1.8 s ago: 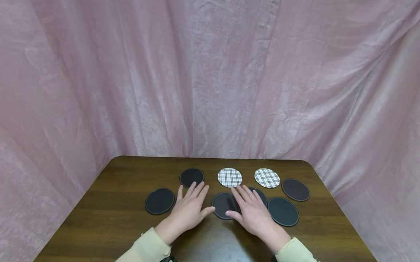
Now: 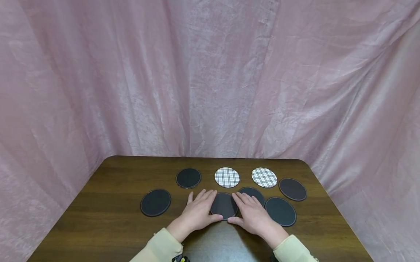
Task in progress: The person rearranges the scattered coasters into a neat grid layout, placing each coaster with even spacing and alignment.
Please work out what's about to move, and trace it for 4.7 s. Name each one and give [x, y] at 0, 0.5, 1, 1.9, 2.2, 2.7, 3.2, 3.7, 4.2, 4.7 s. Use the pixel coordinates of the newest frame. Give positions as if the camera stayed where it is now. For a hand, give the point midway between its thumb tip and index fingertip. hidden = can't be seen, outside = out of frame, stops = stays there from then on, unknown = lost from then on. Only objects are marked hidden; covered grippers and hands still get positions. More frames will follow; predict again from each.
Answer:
left hand: [217, 203] [217, 205] [216, 205] [216, 206] [215, 205] [212, 206] [212, 207] stops
right hand: [229, 206] [228, 206] [226, 206] [222, 208] [219, 208] stops

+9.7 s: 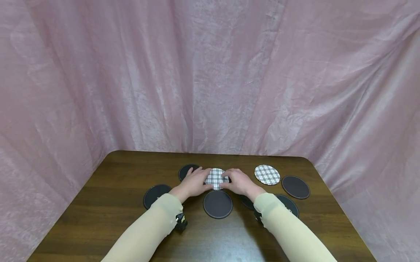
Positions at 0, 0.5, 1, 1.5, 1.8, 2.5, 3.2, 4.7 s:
black round coaster: [191, 175] [191, 175] [191, 175] [191, 175] [191, 175] [191, 174] [191, 175] [188, 188]
left hand: [211, 177] [211, 178] [199, 172] [188, 170] [189, 170] [190, 172] [192, 172] [188, 185]
right hand: [218, 180] [218, 181] [217, 174] [205, 171] [203, 170] [200, 173] [201, 175] [207, 182]

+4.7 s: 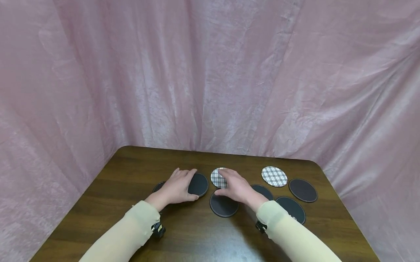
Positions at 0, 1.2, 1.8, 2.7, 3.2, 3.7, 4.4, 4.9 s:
black round coaster: [196, 186] [197, 198] stops
left hand: [196, 183] [196, 195] [194, 197] [196, 197] [191, 195] [170, 191] [161, 194] [162, 192]
right hand: [214, 181] [202, 197] [201, 198] [205, 198] [201, 196] [184, 195] [171, 196] [172, 195]

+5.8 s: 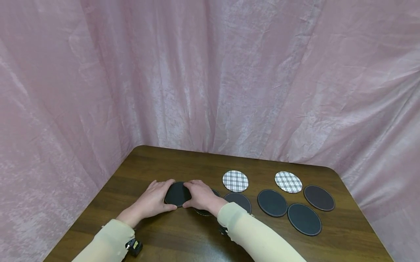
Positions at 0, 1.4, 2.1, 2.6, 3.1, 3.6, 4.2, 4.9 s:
black round coaster: [178, 194] [194, 180] [199, 175] [200, 174] [202, 174] [203, 174] [207, 174] [210, 176]
left hand: [174, 194] [187, 185] [194, 179] [194, 178] [195, 178] [196, 178] [201, 178] [207, 177]
right hand: [181, 194] [197, 180] [202, 173] [204, 171] [206, 173] [207, 173] [214, 172] [220, 174]

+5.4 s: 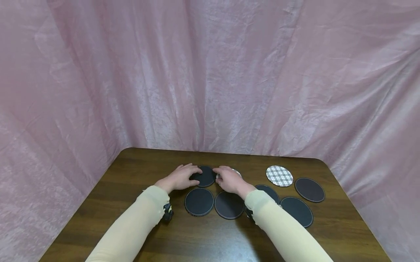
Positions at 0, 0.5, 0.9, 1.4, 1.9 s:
left hand: [199, 178] [199, 178] [198, 175] [197, 172] [209, 173]
right hand: [212, 175] [213, 176] [213, 175] [225, 179] [240, 185]

